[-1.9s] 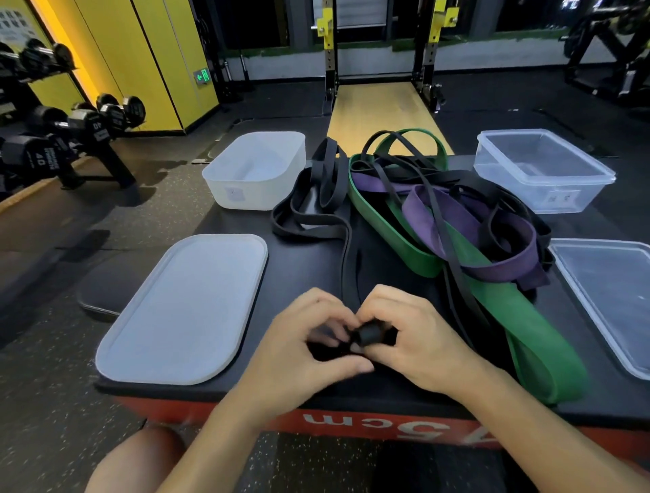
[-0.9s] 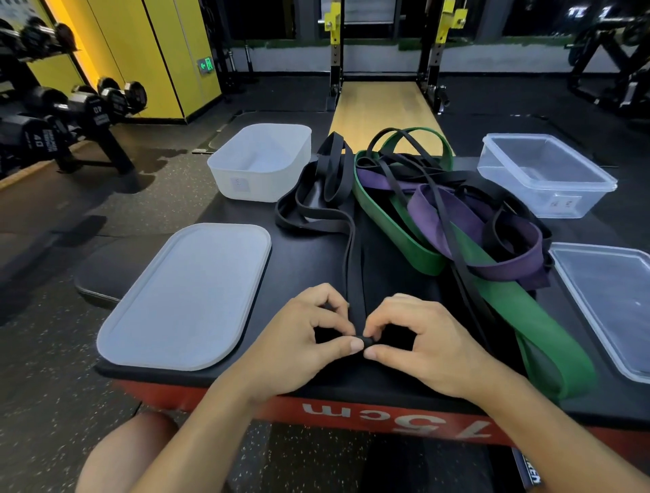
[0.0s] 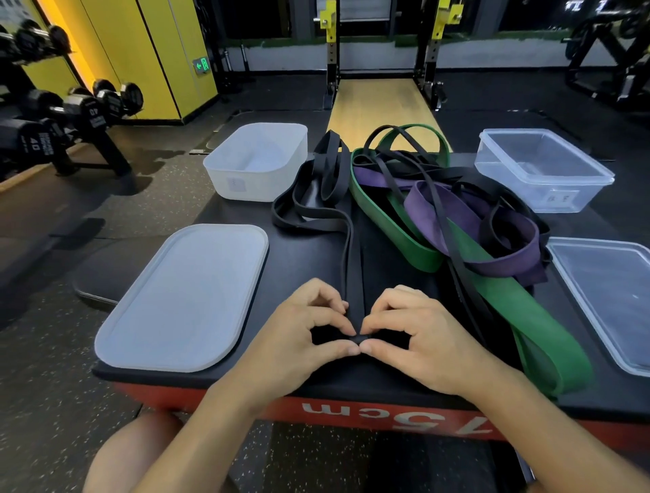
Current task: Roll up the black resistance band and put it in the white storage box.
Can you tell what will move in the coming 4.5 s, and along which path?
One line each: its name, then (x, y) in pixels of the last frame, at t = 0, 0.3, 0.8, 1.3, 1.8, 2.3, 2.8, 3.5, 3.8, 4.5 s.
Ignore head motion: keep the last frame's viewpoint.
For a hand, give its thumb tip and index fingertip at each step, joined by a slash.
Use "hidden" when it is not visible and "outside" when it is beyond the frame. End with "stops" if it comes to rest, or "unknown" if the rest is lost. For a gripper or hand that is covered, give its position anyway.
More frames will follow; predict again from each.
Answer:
black resistance band: (342, 221) (342, 220) (342, 218) (339, 217) (338, 215) (334, 216) (333, 215) (329, 210) (325, 218) (303, 228)
left hand: (358, 346)/(356, 339) (356, 333)/(356, 336) (352, 327)/(364, 309) (351, 298)/(360, 295) (352, 296)/(362, 277) (350, 298)/(358, 278) (346, 283)/(351, 269) (352, 253)/(361, 261) (344, 261)/(352, 277) (361, 276)/(365, 279)
right hand: (361, 344)/(357, 334) (358, 348)/(358, 329) (360, 319)/(351, 314) (355, 316)/(352, 299) (361, 286)/(353, 275) (358, 285)/(353, 273) (355, 284)/(350, 271) (343, 280)/(359, 265) (345, 283)/(356, 268) (356, 306)/(364, 281)

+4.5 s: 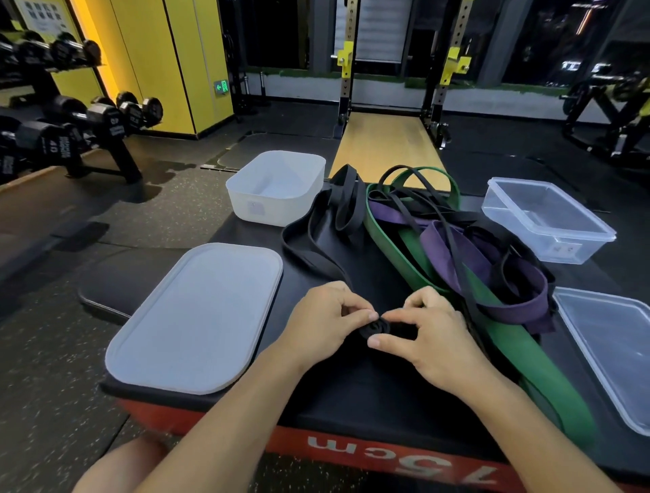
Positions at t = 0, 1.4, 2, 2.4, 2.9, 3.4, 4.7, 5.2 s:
black resistance band: (321, 258) (323, 264) (323, 265) (323, 266) (322, 269) (321, 272) (319, 268) (319, 265)
left hand: (375, 311)/(379, 314) (371, 326)/(376, 321) (369, 326)/(373, 322) (369, 327)/(377, 315) (369, 332)/(375, 323) (365, 341)/(364, 320) (353, 355)/(364, 338) (351, 356)/(362, 341)
right hand: (368, 341)/(376, 315) (391, 319)/(383, 324) (392, 328)/(384, 313) (395, 323)/(385, 312) (380, 327)/(370, 320) (377, 343)/(394, 320) (357, 368)/(369, 357) (350, 366)/(363, 345)

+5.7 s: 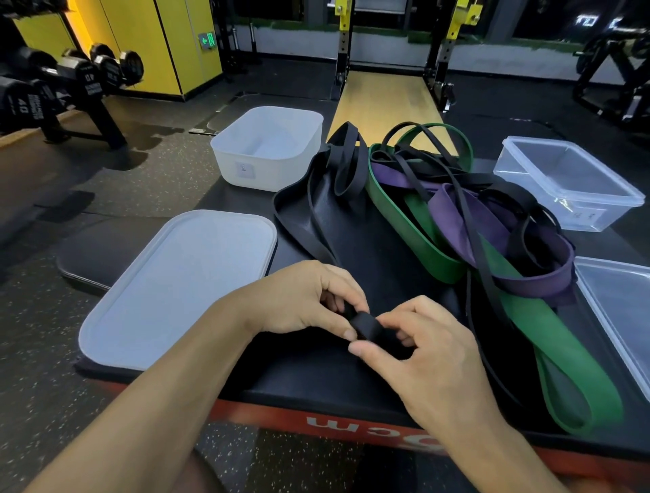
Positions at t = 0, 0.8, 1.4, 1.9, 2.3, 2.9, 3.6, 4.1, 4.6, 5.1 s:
black resistance band: (317, 236) (318, 230) (322, 229) (323, 232) (323, 232) (327, 226) (327, 227) (329, 227) (325, 230) (322, 230)
left hand: (353, 335)/(367, 315) (359, 325)/(368, 314) (371, 308)/(377, 305) (368, 321)/(375, 310) (351, 301)/(348, 291) (344, 307)/(367, 301) (349, 315)/(369, 305) (357, 328)/(359, 310) (367, 342)/(364, 324) (364, 329)/(365, 306)
right hand: (353, 348)/(371, 328) (365, 329)/(371, 303) (394, 311)/(382, 316) (368, 350)/(377, 308) (365, 342)/(369, 310) (376, 340)/(368, 304) (339, 346)/(378, 311) (364, 344)/(376, 300) (364, 362)/(375, 296) (369, 352)/(383, 307)

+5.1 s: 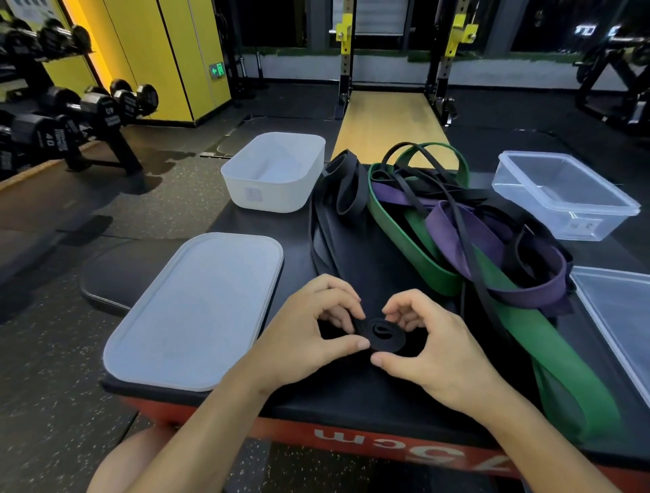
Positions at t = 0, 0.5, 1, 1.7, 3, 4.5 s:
black resistance band: (325, 248) (331, 247) (330, 246) (335, 247) (344, 251) (356, 257)
left hand: (367, 341)/(367, 319) (363, 329)/(372, 327) (368, 336)/(366, 322) (370, 330)/(381, 323) (378, 327)/(380, 318) (358, 306)/(360, 280)
right hand: (372, 363)/(384, 320) (394, 357)/(383, 317) (368, 355)/(369, 310) (383, 365)/(381, 298) (361, 361)/(382, 303) (389, 366)/(368, 314)

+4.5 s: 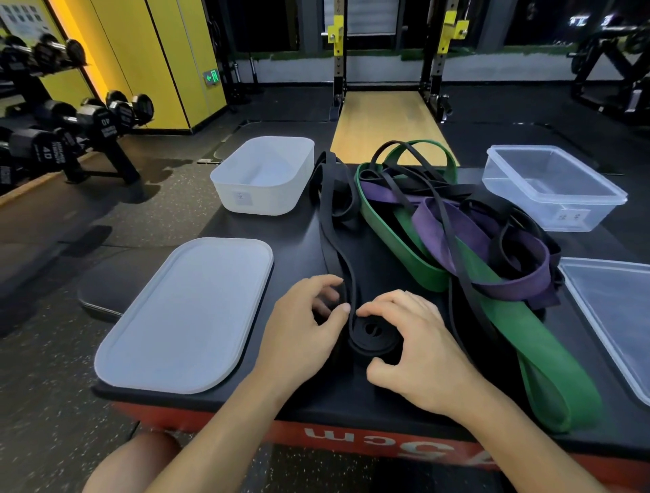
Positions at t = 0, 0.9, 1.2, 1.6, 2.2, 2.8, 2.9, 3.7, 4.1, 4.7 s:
black resistance band: (340, 256) (334, 243) (325, 245) (331, 248) (330, 264) (329, 267) (331, 266) (347, 271) (352, 275) (358, 284)
left hand: (345, 305)/(346, 279) (331, 279)/(332, 275) (333, 264)/(333, 227) (319, 256)/(338, 254) (354, 337)/(348, 332) (360, 333)/(334, 315) (355, 327)/(327, 319) (359, 331)/(338, 324) (360, 327)/(338, 327) (358, 326)/(340, 333)
right hand: (373, 363)/(354, 313) (372, 362)/(354, 314) (373, 362)/(354, 316) (372, 363)/(355, 314) (373, 363)/(356, 314) (351, 370)/(357, 315) (354, 366)/(358, 315) (341, 371)/(371, 318) (371, 364)/(369, 303) (345, 369)/(362, 316)

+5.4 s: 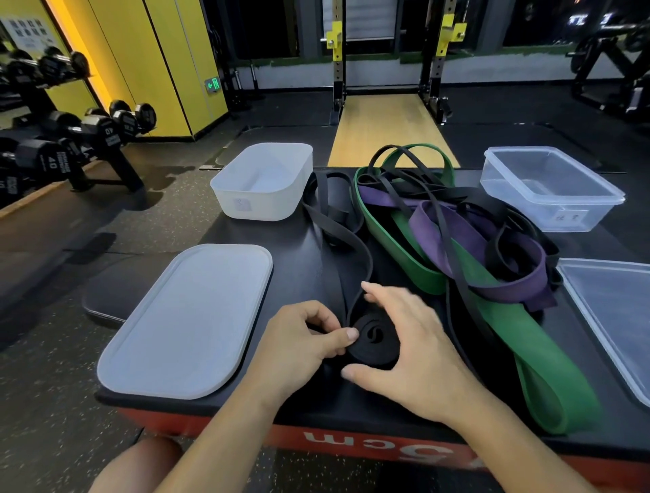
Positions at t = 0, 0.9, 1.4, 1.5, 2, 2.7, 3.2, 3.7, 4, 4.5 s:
black resistance band: (357, 287) (363, 287) (360, 288) (360, 287) (362, 283) (363, 276) (347, 268) (333, 278) (321, 273) (319, 279)
left hand: (355, 331)/(339, 335) (352, 323)/(340, 342) (350, 318)/(336, 340) (348, 316)/(333, 341) (348, 320)/(326, 326) (344, 282)/(345, 256) (329, 256)/(323, 232) (348, 260)/(330, 251) (322, 283)/(298, 248) (345, 318)/(328, 310)
right hand: (348, 375)/(358, 288) (346, 376)/(363, 295) (362, 369)/(367, 295) (369, 370)/(366, 298) (344, 376)/(362, 310) (369, 361)/(362, 315) stops

